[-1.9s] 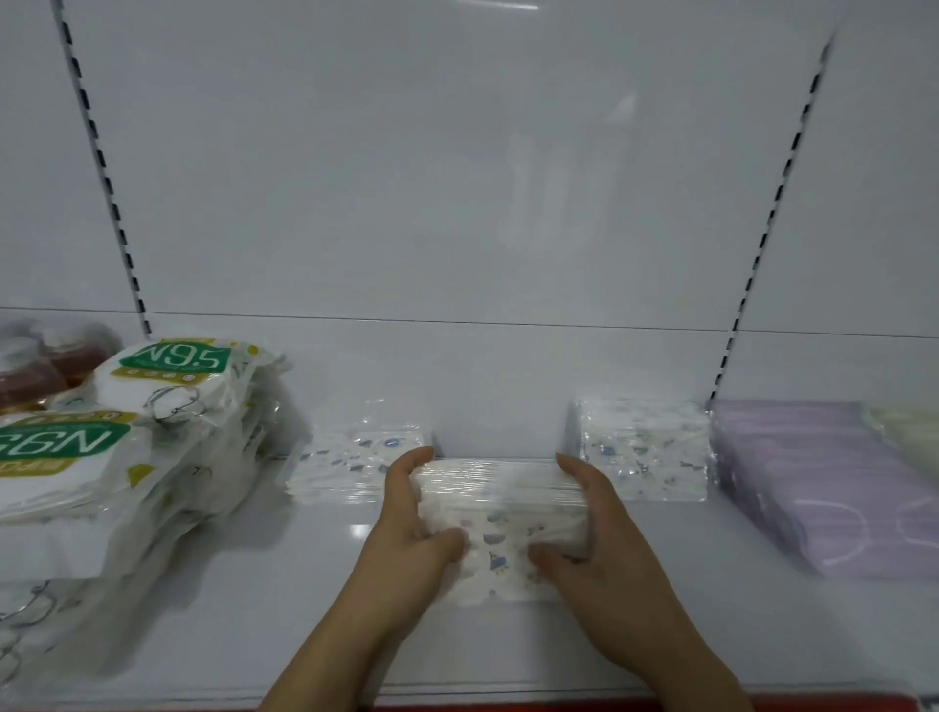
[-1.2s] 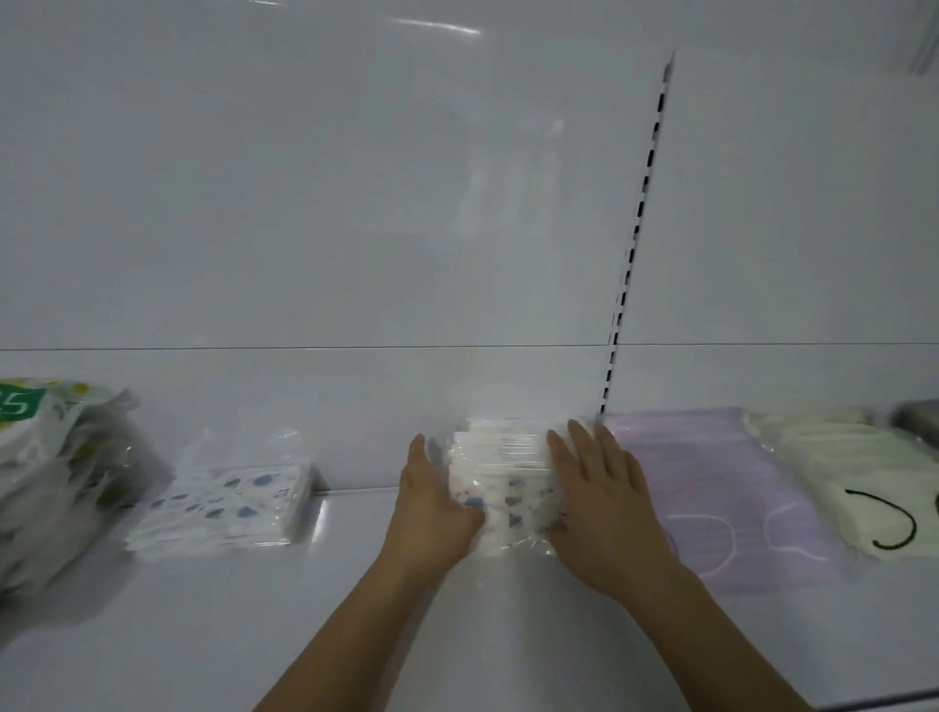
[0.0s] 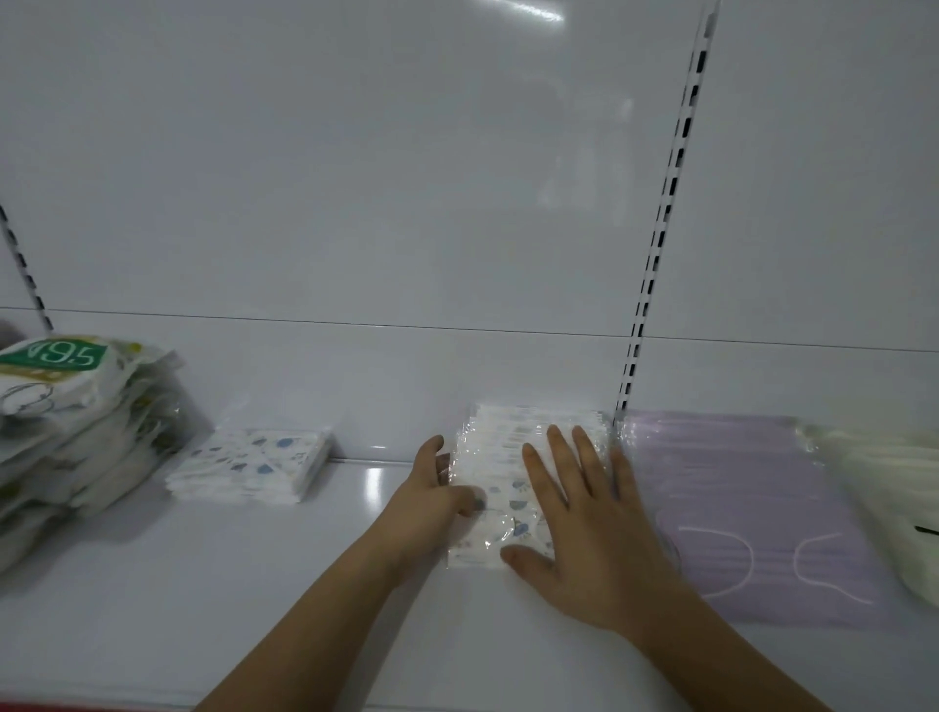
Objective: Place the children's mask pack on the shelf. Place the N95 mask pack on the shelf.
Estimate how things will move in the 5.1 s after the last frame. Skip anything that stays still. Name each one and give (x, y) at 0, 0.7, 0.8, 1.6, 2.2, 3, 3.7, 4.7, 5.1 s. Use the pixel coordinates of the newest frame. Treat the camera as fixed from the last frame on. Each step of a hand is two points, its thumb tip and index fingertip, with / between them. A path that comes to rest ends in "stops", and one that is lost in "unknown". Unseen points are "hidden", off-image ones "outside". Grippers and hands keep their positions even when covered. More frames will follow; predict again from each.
bundle of children's mask packs with blue hearts: (252, 464) (266, 463) (266, 463) (294, 519) (511, 537) (529, 551) (530, 550) (459, 581) (459, 581)
left hand: (480, 502)/(450, 437) (236, 488)/(243, 476) (234, 488)/(247, 468) (212, 529)/(259, 475) (441, 517)/(446, 501) (478, 459)/(474, 461) (462, 437)/(490, 469) (48, 493)/(68, 481) outside
right hand: (507, 545)/(531, 453) (285, 451)/(315, 466) (275, 452)/(298, 461) (288, 537)/(334, 462) (538, 514)/(546, 466) (532, 606)/(537, 501) (525, 603)/(542, 499) (98, 579)/(153, 485) outside

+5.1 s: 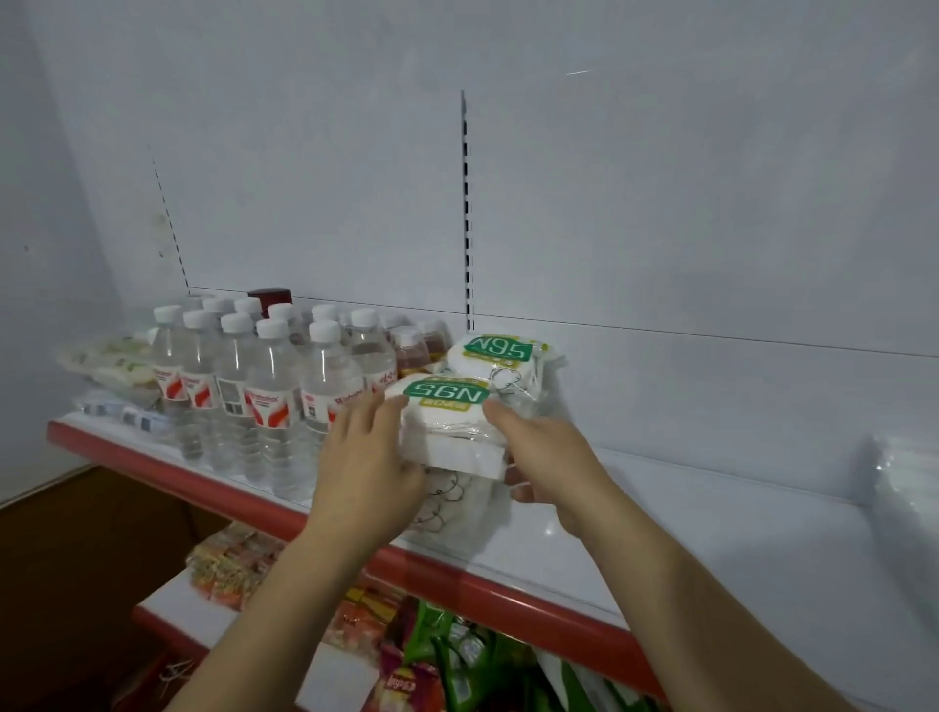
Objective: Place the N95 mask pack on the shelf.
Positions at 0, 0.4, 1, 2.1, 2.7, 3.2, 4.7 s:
pair of green and white N95 mask packs: (448, 414) (478, 415) (473, 418) (540, 436) (670, 534) (786, 532) (791, 483)
left hand: (409, 457)/(404, 395) (376, 428)/(385, 384) (400, 421)/(396, 400) (415, 430)/(420, 403) (584, 515)/(609, 483) (750, 481)/(734, 476) (608, 400)/(610, 405)
right hand: (486, 402)/(487, 435) (515, 402)/(517, 406) (501, 407)/(510, 418) (650, 440)/(621, 412) (667, 408)/(622, 423) (700, 424)/(654, 417) (612, 454)/(616, 448)

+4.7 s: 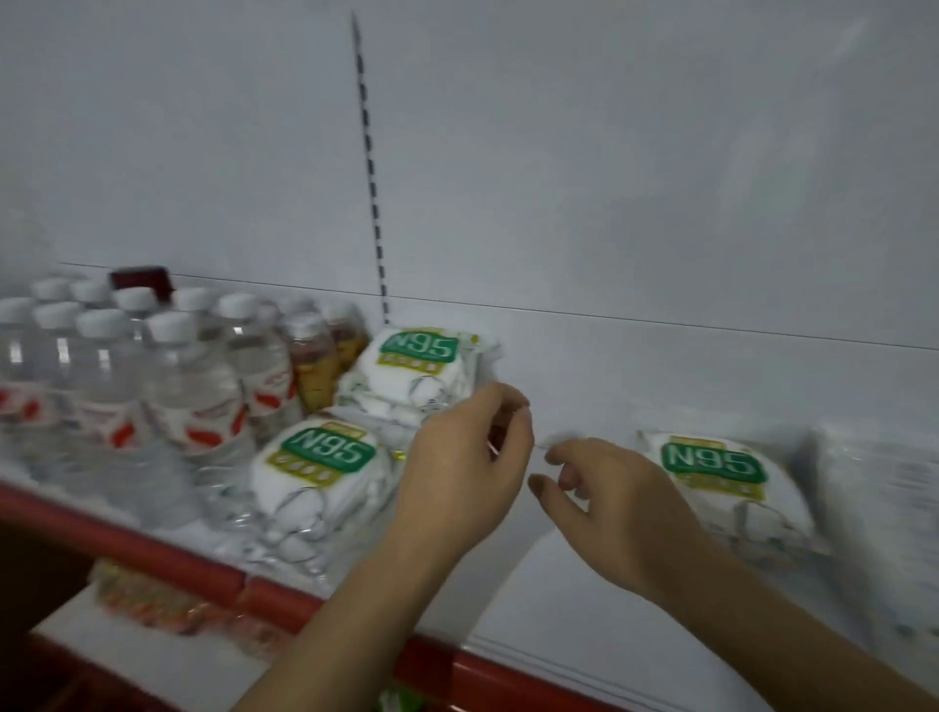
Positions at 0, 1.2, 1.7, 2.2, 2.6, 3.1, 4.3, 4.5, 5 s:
pair of green and white N95 mask packs: (320, 473) (386, 518) (539, 528) (637, 526) (639, 535) (693, 503) (729, 422) (725, 422) (719, 427)
green and white N95 mask pack: hidden hidden (333, 513) (377, 465) (475, 501) (600, 561) (731, 502) stops
left hand: (524, 409)/(527, 413) (291, 494)/(312, 482) (388, 577)/(343, 491) (358, 468)/(361, 460) (454, 526)/(477, 500) (583, 443)/(590, 470) (679, 366)/(710, 393) (665, 373)/(680, 393) (655, 385)/(651, 392)
right hand: (530, 470)/(539, 458) (402, 529)/(412, 522) (558, 533)/(556, 514) (660, 528)/(647, 496) (694, 561)/(668, 512) (713, 542)/(710, 482) (740, 495)/(733, 387) (732, 495)/(742, 377) (727, 490)/(735, 393)

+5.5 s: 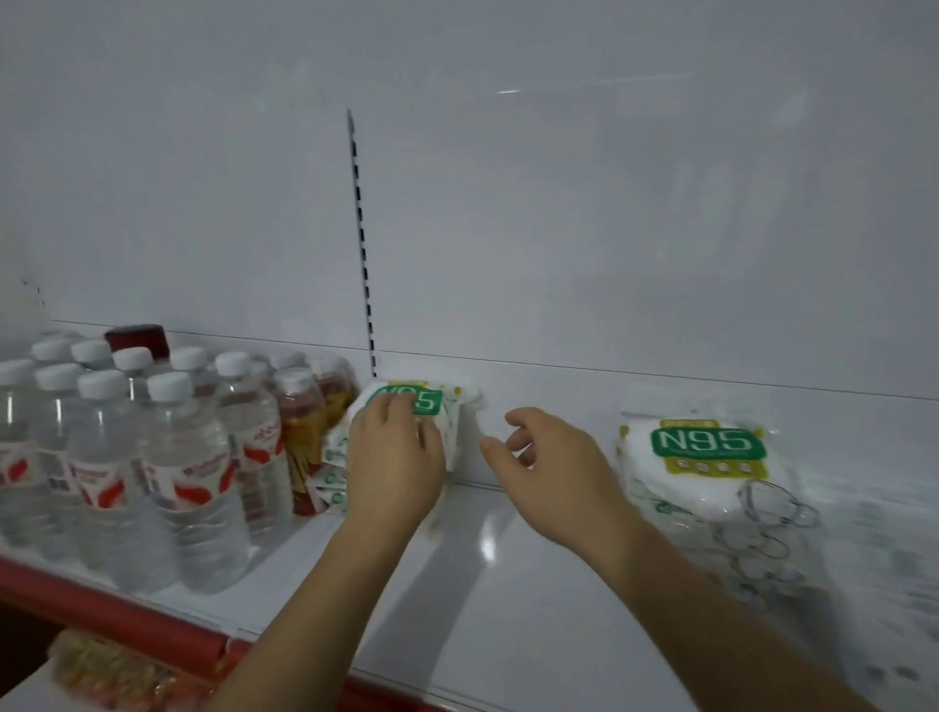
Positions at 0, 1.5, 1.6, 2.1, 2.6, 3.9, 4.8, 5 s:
small stack of green and white N95 mask packs: (408, 418) (432, 443) (429, 443) (507, 492) (535, 483) (544, 520) stops
green and white N95 mask pack: (381, 489) (381, 489) (381, 489) (381, 489) (381, 489) (397, 463) (568, 395) (563, 421)
green and white N95 mask pack: (374, 512) (374, 512) (374, 512) (374, 512) (374, 512) (394, 515) (404, 438) (419, 414)
left hand: (422, 418)/(408, 396) (356, 432)/(365, 424) (366, 423)/(377, 428) (495, 480)/(485, 480) (510, 459)/(502, 470) (353, 484)/(370, 460) (381, 436)/(383, 413) (386, 407)/(407, 402)
right hand: (485, 434)/(503, 409) (451, 429)/(446, 430) (443, 434)/(440, 437) (519, 474)/(557, 491) (545, 580)/(562, 488) (407, 455)/(431, 465) (570, 387)/(586, 388) (555, 413)/(581, 397)

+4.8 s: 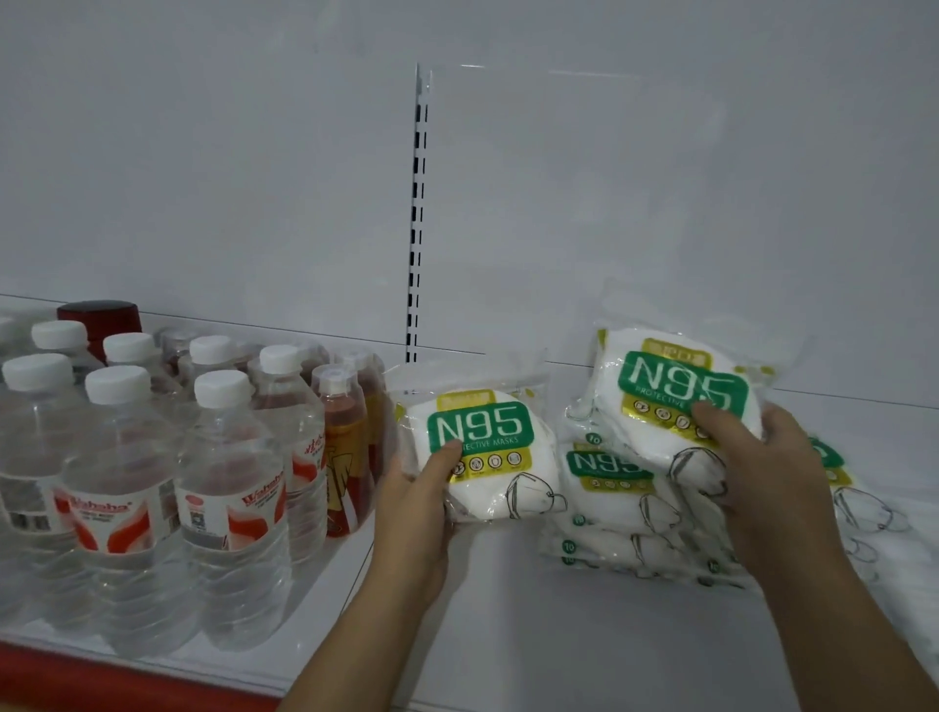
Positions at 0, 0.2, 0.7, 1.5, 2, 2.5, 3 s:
pair of green and white N95 mask packs: (829, 482) (829, 482) (829, 482) (829, 482) (865, 466) outside outside
green and white N95 mask pack: (678, 404) (665, 431) (622, 470) (615, 507) stops
green and white N95 mask pack: (484, 448) (503, 422) (608, 416) (626, 447) (624, 444) (644, 446) (656, 450)
left hand: (459, 446)/(452, 419) (468, 414)/(481, 407) (561, 383)/(527, 385) (591, 413)/(548, 385) (657, 486)/(608, 413) (694, 486)/(626, 412) (708, 514)/(649, 400)
right hand: (700, 398)/(708, 399) (676, 424)/(702, 407) (658, 380)/(670, 353) (655, 491)/(663, 397) (768, 498)/(748, 434) (772, 497)/(742, 435) (815, 506)/(778, 422)

